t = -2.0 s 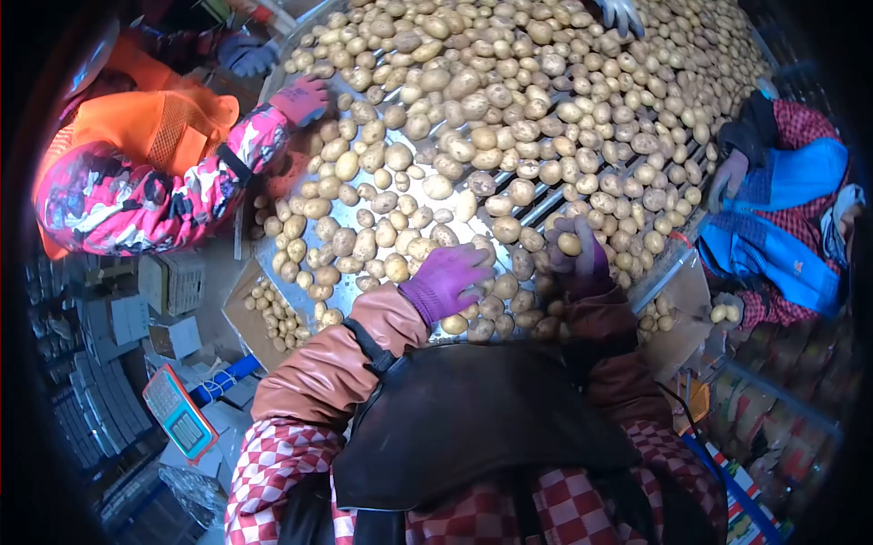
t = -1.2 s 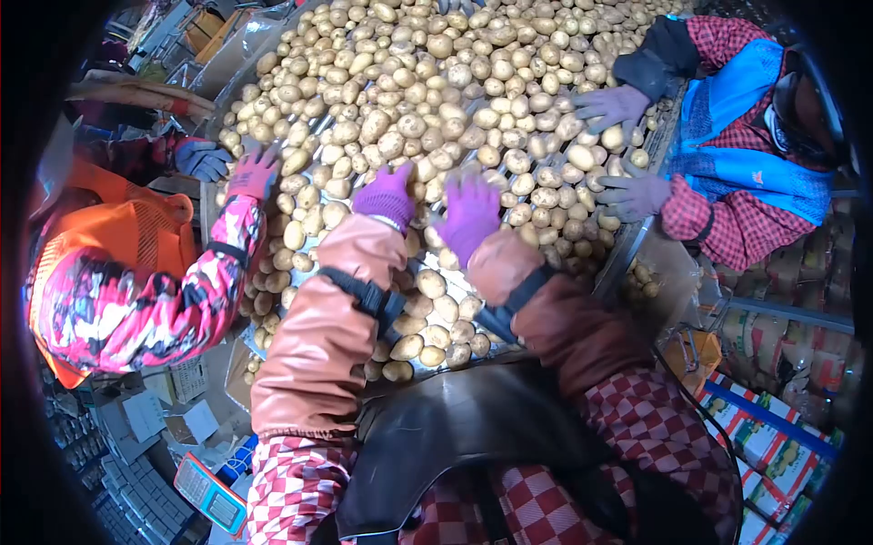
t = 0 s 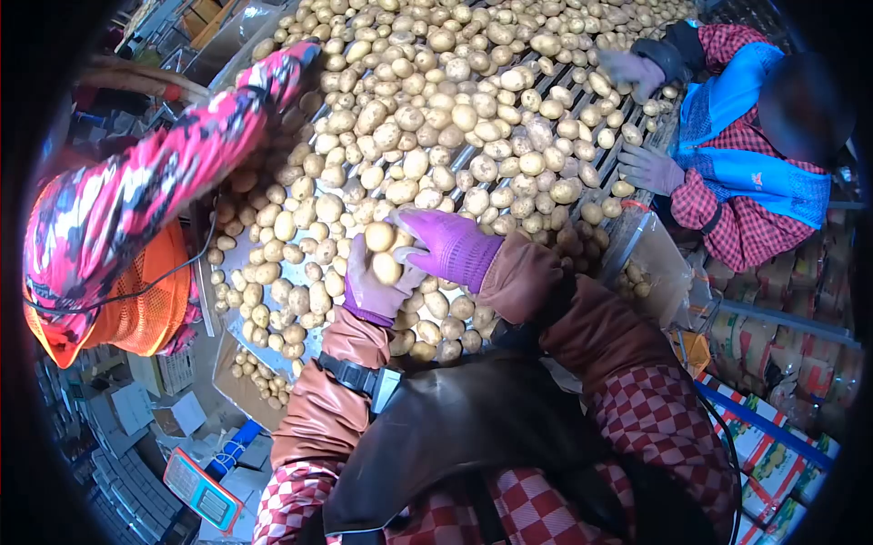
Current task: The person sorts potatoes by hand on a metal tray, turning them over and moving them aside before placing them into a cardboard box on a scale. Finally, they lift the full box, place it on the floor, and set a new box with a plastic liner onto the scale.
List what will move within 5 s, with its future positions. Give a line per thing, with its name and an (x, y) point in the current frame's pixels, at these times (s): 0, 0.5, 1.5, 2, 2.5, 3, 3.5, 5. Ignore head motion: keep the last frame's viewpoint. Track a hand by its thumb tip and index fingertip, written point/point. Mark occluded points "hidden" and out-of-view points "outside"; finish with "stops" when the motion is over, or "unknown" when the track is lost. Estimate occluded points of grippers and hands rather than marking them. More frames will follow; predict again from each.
handful of potatoes: (386, 252) (352, 297) (356, 292) (357, 291) (369, 290) (365, 289) (307, 394) hidden
left hand: (356, 235)/(393, 221) (320, 280)/(356, 268) (324, 277)/(361, 262) (329, 279)/(365, 263) (339, 272)/(379, 259) (338, 265)/(377, 257) (284, 384)/(310, 364) (326, 384)/(313, 370)
right hand: (404, 239)/(401, 205) (339, 165)/(340, 136) (478, 87)/(486, 68) (477, 94)/(491, 72) (483, 128)/(492, 126) (456, 124)/(446, 106) (298, 384)/(296, 380) (521, 168)/(525, 127)

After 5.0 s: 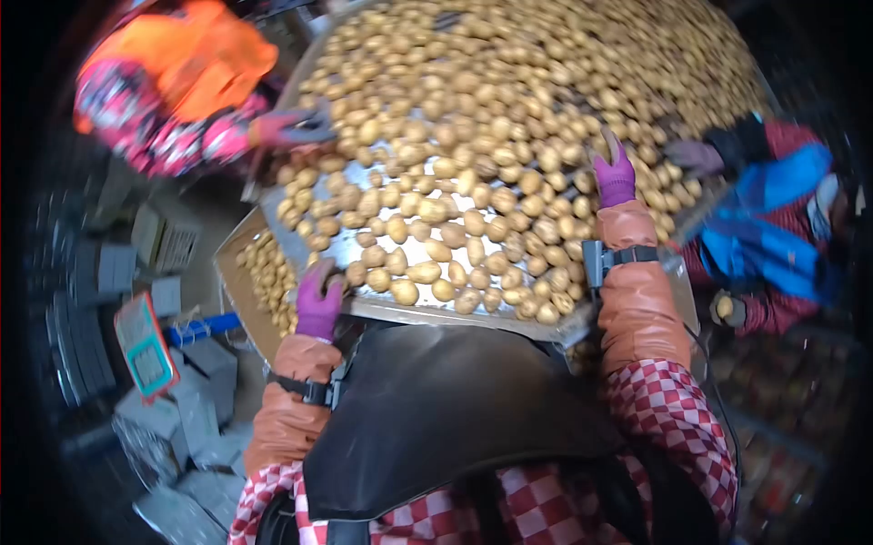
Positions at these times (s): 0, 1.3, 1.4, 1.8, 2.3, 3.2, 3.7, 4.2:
oval yellow potato: hidden (511, 238) (493, 250) (434, 248) (364, 259) hidden hidden hidden
left hand: (337, 282)/(332, 263) (519, 215)/(524, 225) (501, 223)/(510, 238) (444, 219)/(451, 240) (353, 230)/(374, 237) (355, 270)/(328, 248) (284, 333)/(274, 314) (241, 394)/(236, 386)
right hand: (593, 158)/(606, 131) (558, 221)/(598, 213) (516, 207)/(543, 182) (614, 267)/(619, 252) (592, 240)/(607, 225) (606, 252)/(587, 239) (515, 281)/(534, 256) (497, 269)/(510, 248)

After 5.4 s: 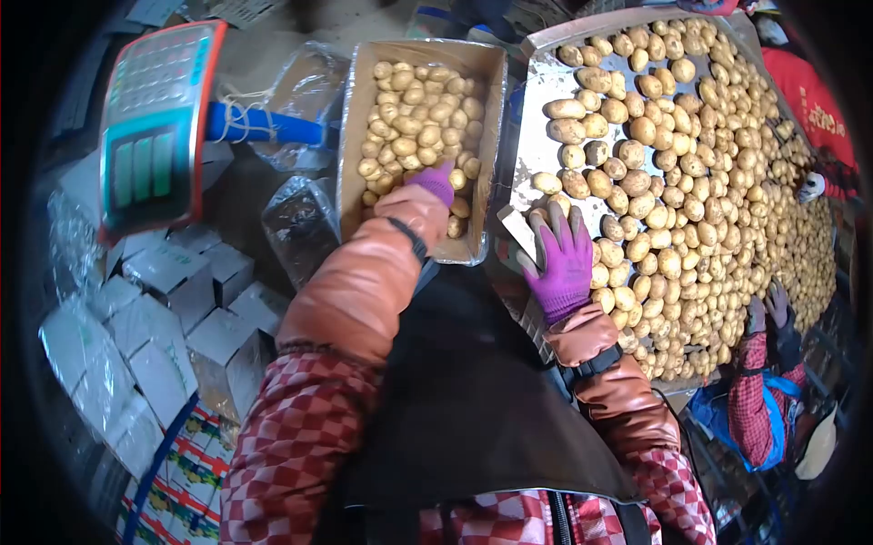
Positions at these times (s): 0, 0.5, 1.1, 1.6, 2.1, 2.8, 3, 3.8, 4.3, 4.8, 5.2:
left hand: (451, 181)/(450, 165) (446, 187)/(435, 167) (461, 192)/(456, 161) (407, 189)/(407, 172) (416, 168)/(418, 148) (407, 181)/(408, 154) (444, 182)/(447, 166) (453, 161)/(448, 148) (507, 228)/(523, 200) (460, 230)/(455, 226) (426, 185)/(427, 180)

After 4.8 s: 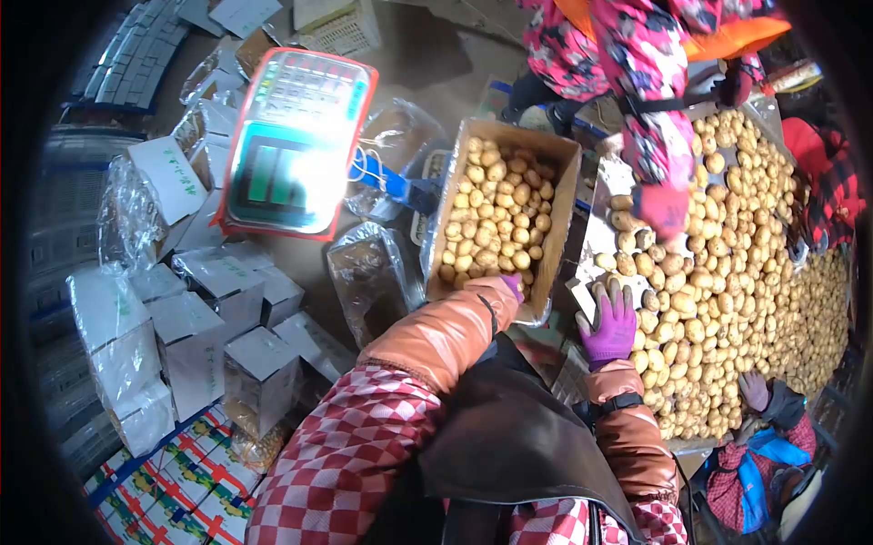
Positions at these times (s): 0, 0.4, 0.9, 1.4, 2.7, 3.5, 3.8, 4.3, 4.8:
left hand: (524, 295)/(519, 291) (499, 253)/(500, 248) (514, 317)/(513, 301) (504, 304)/(503, 300) (400, 303)/(403, 304) (398, 355)/(398, 354) (393, 355)/(393, 350) (393, 355)/(398, 353) (411, 307)/(412, 301)
right hand: (581, 320)/(599, 286) (583, 318)/(601, 285) (583, 318)/(601, 286) (582, 318)/(601, 285) (629, 253)/(643, 242) (652, 295)/(664, 279) (669, 277)/(683, 259) (655, 322)/(664, 298) (715, 363)/(731, 349)

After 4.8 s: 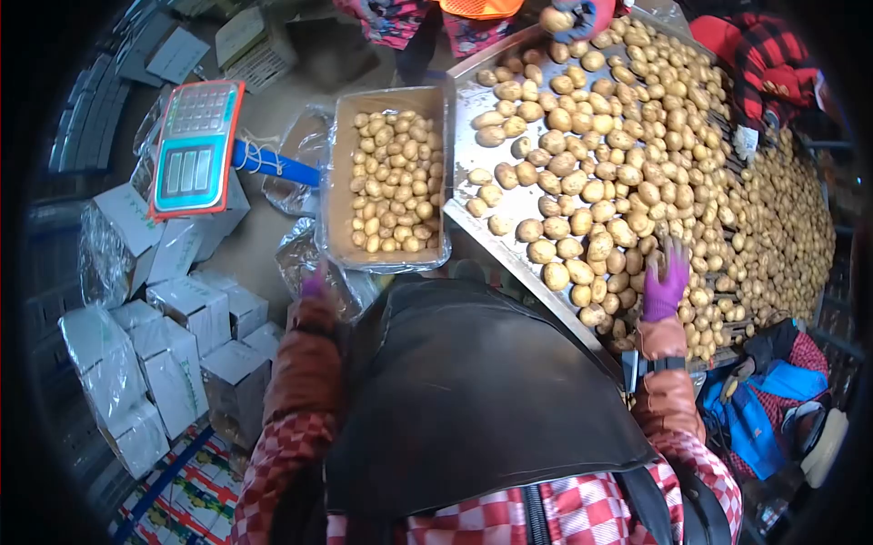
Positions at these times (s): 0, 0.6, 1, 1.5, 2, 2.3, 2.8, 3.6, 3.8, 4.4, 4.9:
empty cardboard box with plastic liner: (321, 266) (321, 266) (321, 266) (321, 266) (321, 266) (321, 266) (321, 266) (321, 266) (326, 274) (297, 318) (282, 344)
lined cardboard box full of potatoes: (390, 178) (394, 176) (398, 177) (396, 170) (386, 160) (386, 171) stops
left hand: (324, 272)/(327, 267) (368, 224)/(370, 217) (311, 221)/(319, 216) (386, 245)/(394, 235) (365, 172)/(363, 159) (366, 262)/(365, 247) (386, 387)/(385, 385) (340, 326)/(348, 331) (352, 307)/(357, 313) (328, 387)/(333, 389) (282, 463)/(283, 455)
right hand: (652, 257)/(665, 235) (452, 294)/(448, 267) (438, 259)/(445, 262) (395, 229)/(401, 229) (375, 172)/(373, 157) (466, 256)/(449, 211) (478, 248)/(460, 207) (498, 232)/(502, 194) (494, 244)/(492, 197) (479, 243)/(465, 203) (361, 274)/(345, 201)

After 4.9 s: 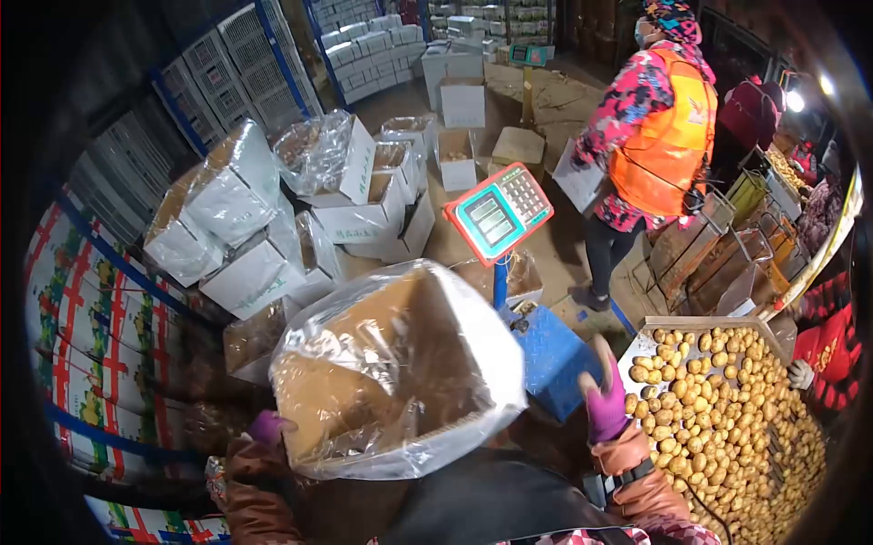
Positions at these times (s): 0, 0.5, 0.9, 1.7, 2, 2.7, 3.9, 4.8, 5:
empty cardboard box with plastic liner: (396, 371) (619, 387) (647, 386) (648, 393) (656, 398) (542, 382) hidden hidden hidden
left hand: (293, 424)/(298, 421) (508, 366)/(487, 375) (556, 352)/(566, 351) (654, 250)/(649, 231) (697, 339)/(717, 292) (546, 304)/(544, 281) unknown
right hand: (581, 382)/(599, 344) (719, 454)/(726, 429) (684, 501)/(691, 494) (671, 512)/(678, 505) (657, 515)/(665, 505) (659, 474)/(674, 460) (589, 476)/(612, 448) stops

